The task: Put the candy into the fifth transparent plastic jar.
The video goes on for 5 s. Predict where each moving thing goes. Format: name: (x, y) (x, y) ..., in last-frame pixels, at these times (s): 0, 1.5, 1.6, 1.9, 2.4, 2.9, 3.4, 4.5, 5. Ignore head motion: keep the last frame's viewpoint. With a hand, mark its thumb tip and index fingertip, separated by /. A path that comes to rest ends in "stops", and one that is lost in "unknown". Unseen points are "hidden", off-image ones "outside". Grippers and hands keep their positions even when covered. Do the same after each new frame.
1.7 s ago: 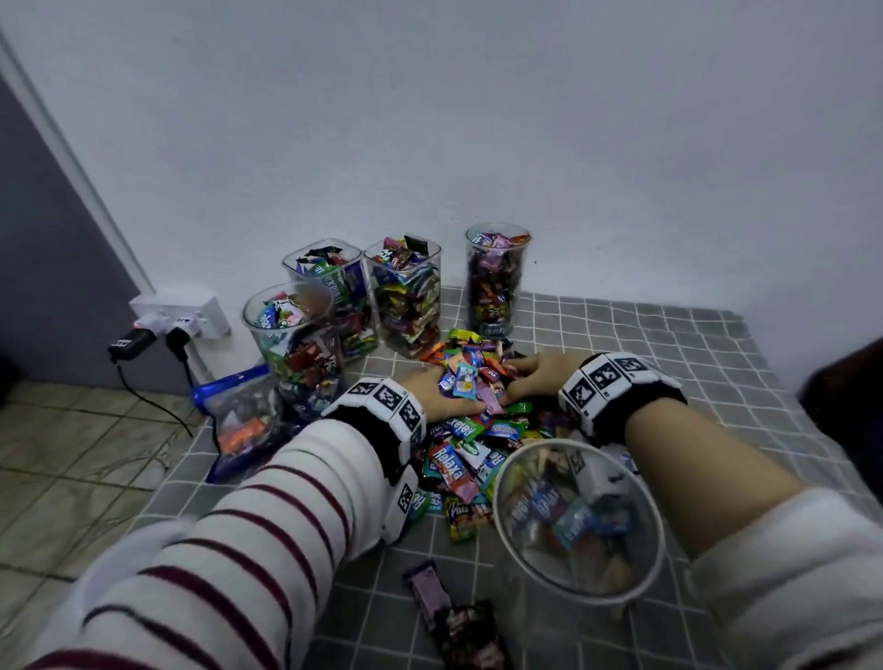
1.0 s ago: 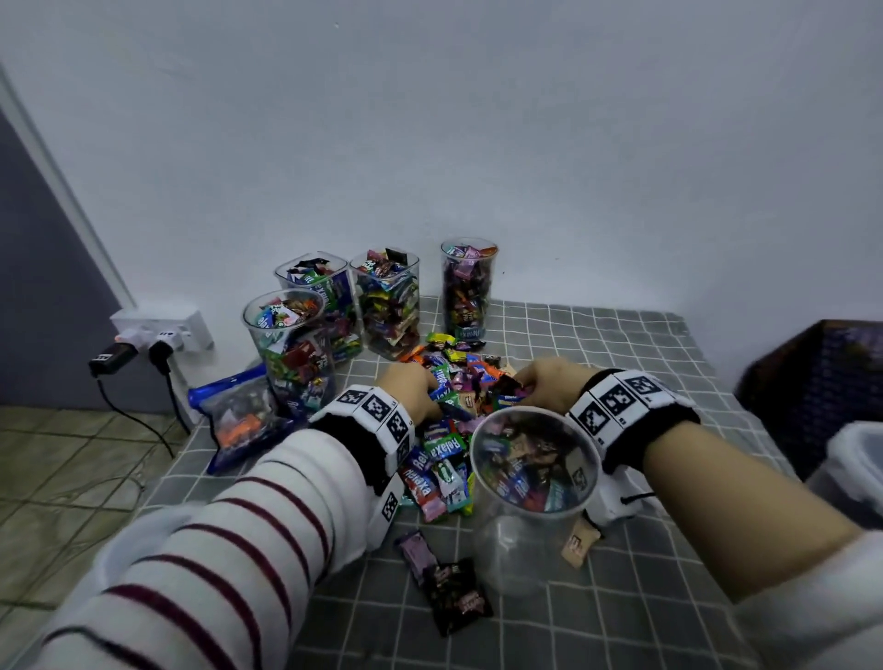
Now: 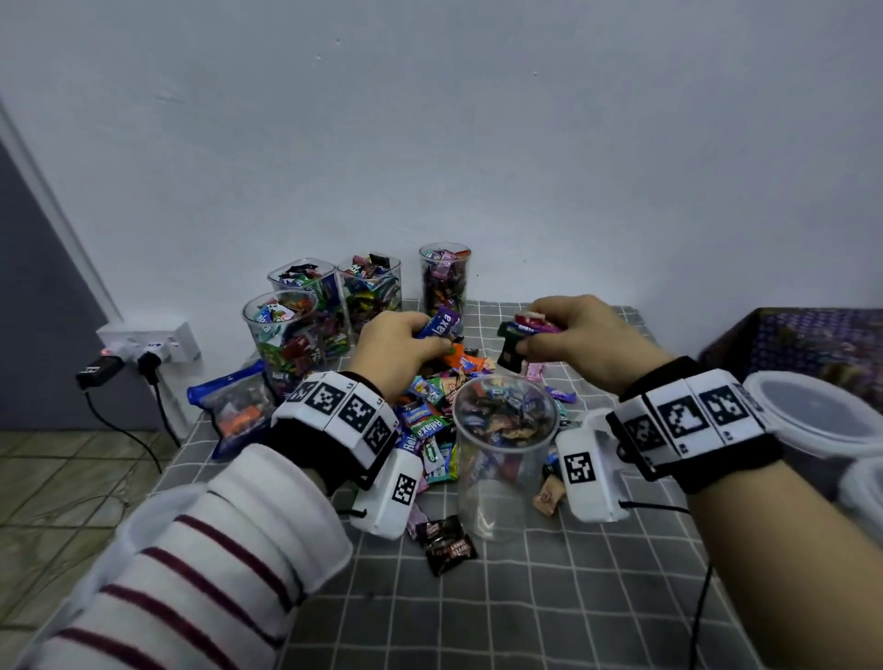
pile of wrapped candies: (462, 421) (462, 421) (462, 421) (462, 421) (462, 421) (462, 421) (449, 390) (429, 462) (438, 464)
handful of candies with blue wrapper: (439, 329) (504, 402) (508, 404) hidden hidden hidden hidden hidden hidden
left hand: (449, 344)/(448, 343) (517, 415)/(534, 390) (520, 417)/(536, 388) (528, 396)/(547, 375) (432, 322)/(444, 315) (450, 344)/(430, 325) (452, 360)/(429, 327) (456, 394)/(456, 394) (435, 396)/(436, 374)
right hand: (513, 348)/(510, 338) (486, 463)/(503, 376) (498, 459)/(503, 373) (498, 465)/(500, 381) (552, 362)/(512, 364) (501, 382)/(525, 376) (457, 348)/(465, 330) (462, 397)/(464, 395) (501, 395)/(498, 393)

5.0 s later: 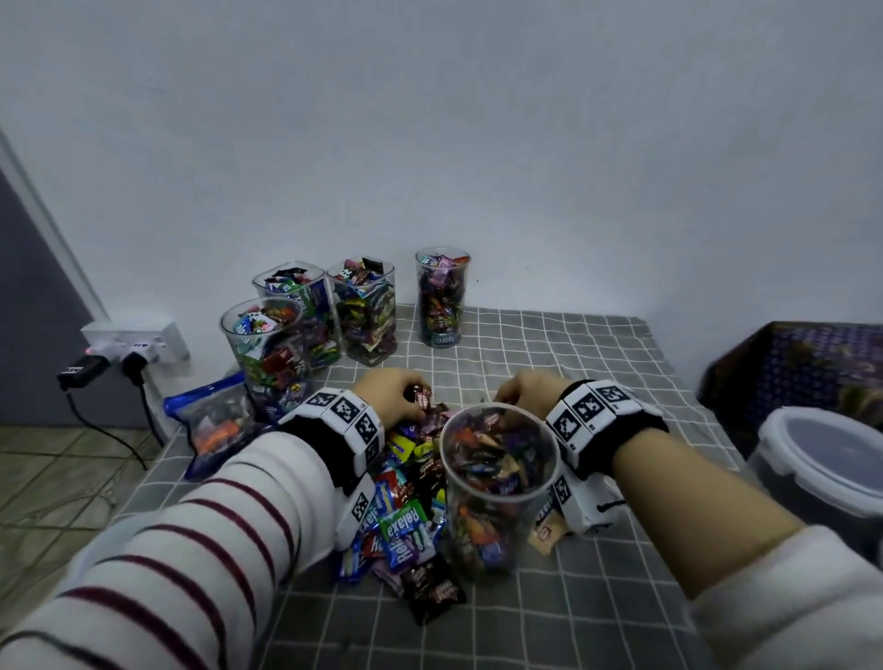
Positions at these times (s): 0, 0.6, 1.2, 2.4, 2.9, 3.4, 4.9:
handful of candies with brown and green wrappers: (417, 397) (435, 369) (454, 354) hidden hidden hidden hidden
handful of candies with dark brown wrapper: hidden (514, 380) (510, 411) hidden hidden hidden hidden
handful of candies with black and green wrappers: hidden hidden hidden hidden hidden (428, 448) (445, 370)
handful of mixed candies: hidden hidden hidden hidden hidden (531, 449) (506, 423)
left hand: (426, 415)/(428, 390) (450, 387)/(441, 360) (464, 372)/(462, 340) (425, 356)/(439, 337) (438, 504)/(437, 415) (421, 455)/(439, 443) (449, 371)/(453, 349)
right hand: (495, 417)/(493, 414) (523, 393)/(511, 385) (519, 420)/(510, 402) (522, 440)/(515, 425) (512, 475)/(506, 421) (520, 454)/(520, 457) (497, 408)/(493, 388)

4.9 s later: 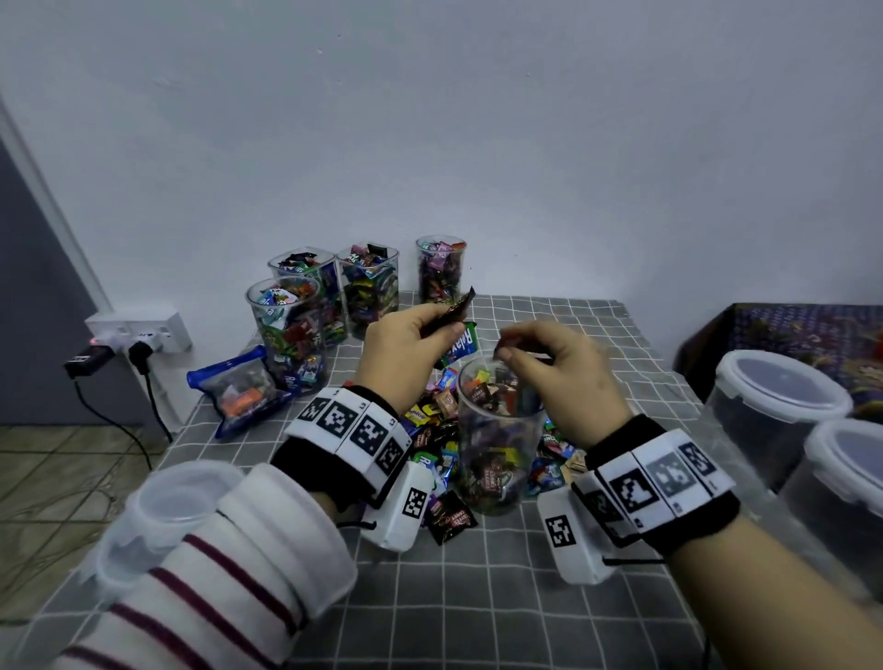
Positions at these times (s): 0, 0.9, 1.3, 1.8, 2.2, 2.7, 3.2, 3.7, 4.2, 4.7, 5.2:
handful of candies with black and green wrappers: (454, 323) (498, 401) hidden hidden hidden hidden hidden hidden hidden hidden hidden
handful of candies with green wrapper: hidden hidden hidden hidden hidden hidden (433, 423) (419, 394) (425, 330) (432, 327) (486, 303)
handful of candies with green, blue and black wrappers: hidden hidden hidden hidden hidden hidden (549, 447) (562, 389) (554, 326) (513, 394) hidden
left hand: (458, 322)/(460, 306) (525, 354)/(535, 328) (520, 326)/(539, 317) (440, 343)/(449, 324) (458, 520)/(452, 406) (440, 481)/(451, 414) (439, 427)/(425, 429) (427, 388)/(427, 388) (437, 325)/(441, 319) (447, 319)/(453, 313) (506, 304)/(519, 295)
right hand: (500, 349)/(496, 334) (492, 412)/(498, 347) (492, 414)/(504, 350) (550, 357)/(545, 339) (539, 504)/(516, 423) (529, 459)/(521, 447) (545, 436)/(534, 426) (558, 407)/(555, 394) (553, 343)/(554, 327) (514, 382)/(503, 354) (498, 439)/(516, 355)

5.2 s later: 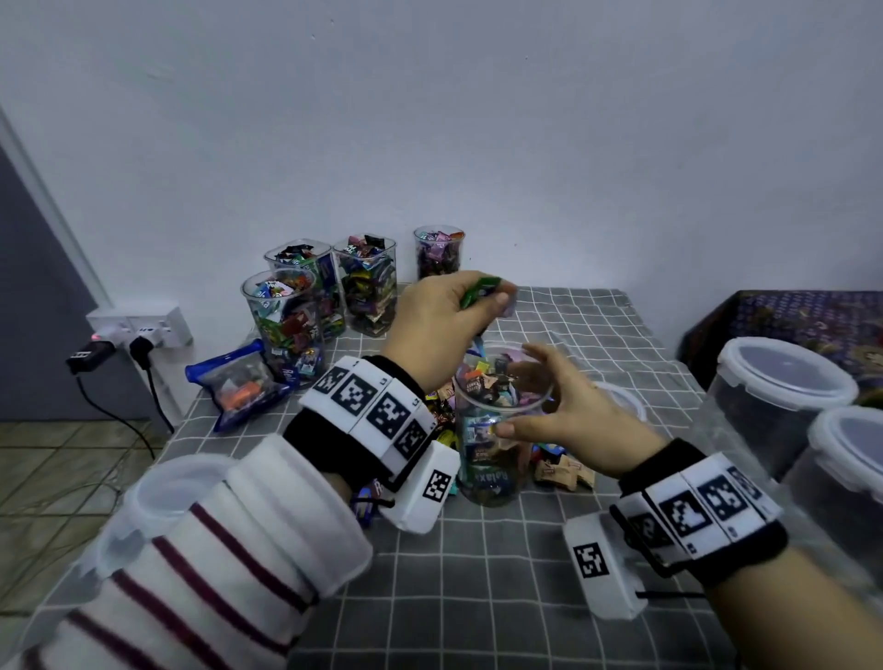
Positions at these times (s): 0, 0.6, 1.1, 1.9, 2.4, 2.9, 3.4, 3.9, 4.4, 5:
pile of wrapped candies: (441, 419) (441, 419) (441, 419) (429, 431) stops
handful of candies with green wrapper: (480, 292) (510, 351) hidden hidden hidden hidden hidden hidden hidden hidden
handful of candies with black, orange and yellow wrappers: hidden hidden hidden hidden hidden (402, 388) (414, 374) (428, 369) (433, 347) (459, 297)
handful of candies with bright green wrapper: hidden hidden hidden hidden hidden (508, 389) (521, 375) (565, 330) (522, 346) hidden
left hand: (501, 292)/(514, 283) (536, 354)/(546, 342) (502, 303)/(517, 304) (406, 384)/(360, 368) (422, 419)/(417, 389) (409, 394)/(404, 387) (421, 380)/(417, 380) (421, 373)/(422, 374) (424, 354)/(426, 354) (448, 304)/(452, 296)
right hand: (494, 429)/(513, 345) (493, 426)/(506, 336) (497, 432)/(518, 339) (493, 401)/(500, 367) unknown

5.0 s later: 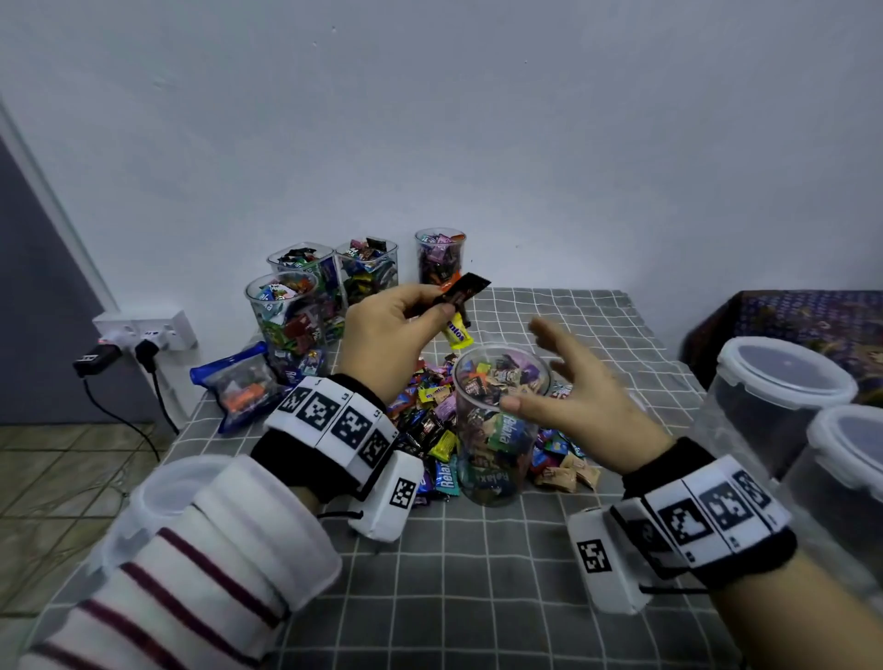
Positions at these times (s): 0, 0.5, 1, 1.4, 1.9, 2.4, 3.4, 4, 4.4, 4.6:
handful of candies with black, orange and yellow wrappers: (459, 298) (505, 352) (497, 387) (497, 387) hidden hidden hidden hidden hidden hidden
handful of candies with blue and red wrapper: hidden hidden hidden hidden hidden hidden (416, 380) (429, 342) (435, 323) (438, 319)
handful of candies with black and blue wrappers: hidden hidden hidden hidden hidden hidden (525, 373) (550, 317) (512, 349) (514, 371)
left hand: (448, 306)/(453, 297) (501, 354)/(511, 335) (520, 345)/(526, 326) (423, 327)/(424, 323) (407, 382)/(358, 372) (441, 397)/(415, 370) (420, 374)/(423, 372) (420, 347)/(427, 340) (425, 332)/(434, 324) (427, 328)/(436, 318)
right hand: (493, 404)/(523, 316) (484, 427)/(506, 353) (487, 427)/(509, 348) (541, 336)/(546, 329) (507, 371)/(538, 364) (494, 396)/(512, 400) (510, 378)/(508, 382) (556, 317)/(544, 305) (516, 348)/(499, 339) (516, 357)/(492, 331)

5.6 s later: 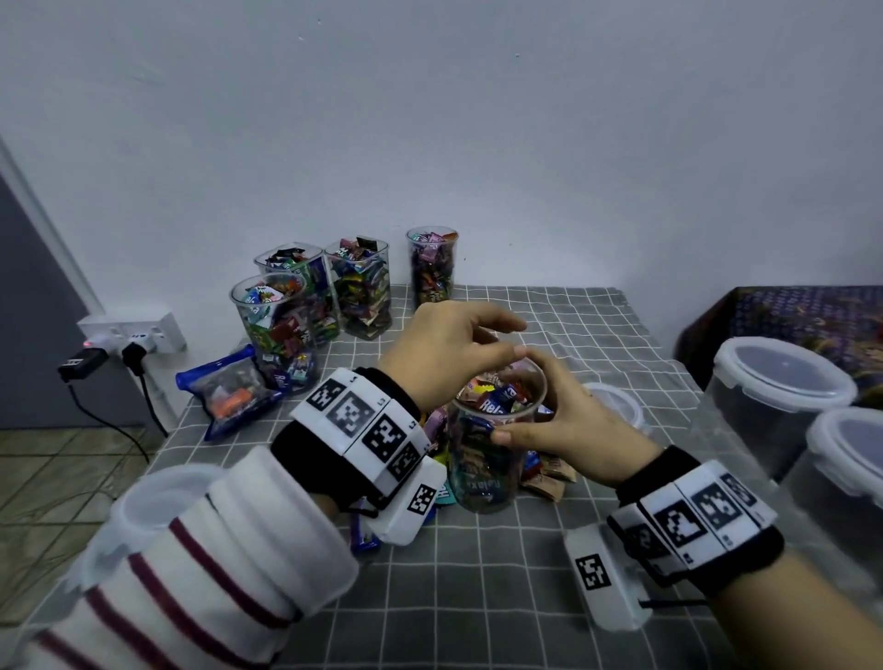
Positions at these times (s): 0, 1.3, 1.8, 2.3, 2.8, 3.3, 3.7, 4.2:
handful of candies with black wrapper: hidden hidden hidden (410, 421) (406, 408) (409, 362) (413, 345) (422, 315)
handful of candies with magenta wrapper: hidden hidden hidden (542, 420) (552, 405) (552, 321) (491, 359) (481, 410)
left hand: (525, 344)/(529, 321) (422, 511)/(437, 411) (411, 452)/(425, 437) (413, 426)/(429, 406) (414, 418)/(423, 396) (419, 376)/(423, 345) (428, 361)/(427, 330) (438, 328)/(433, 300)
right hand: (495, 436)/(504, 352) (530, 480)/(507, 431) (523, 448)/(517, 442) (531, 424)/(518, 416) (541, 407)/(527, 399) (541, 323)/(528, 316) (489, 362)/(468, 345) (485, 402)/(509, 329)

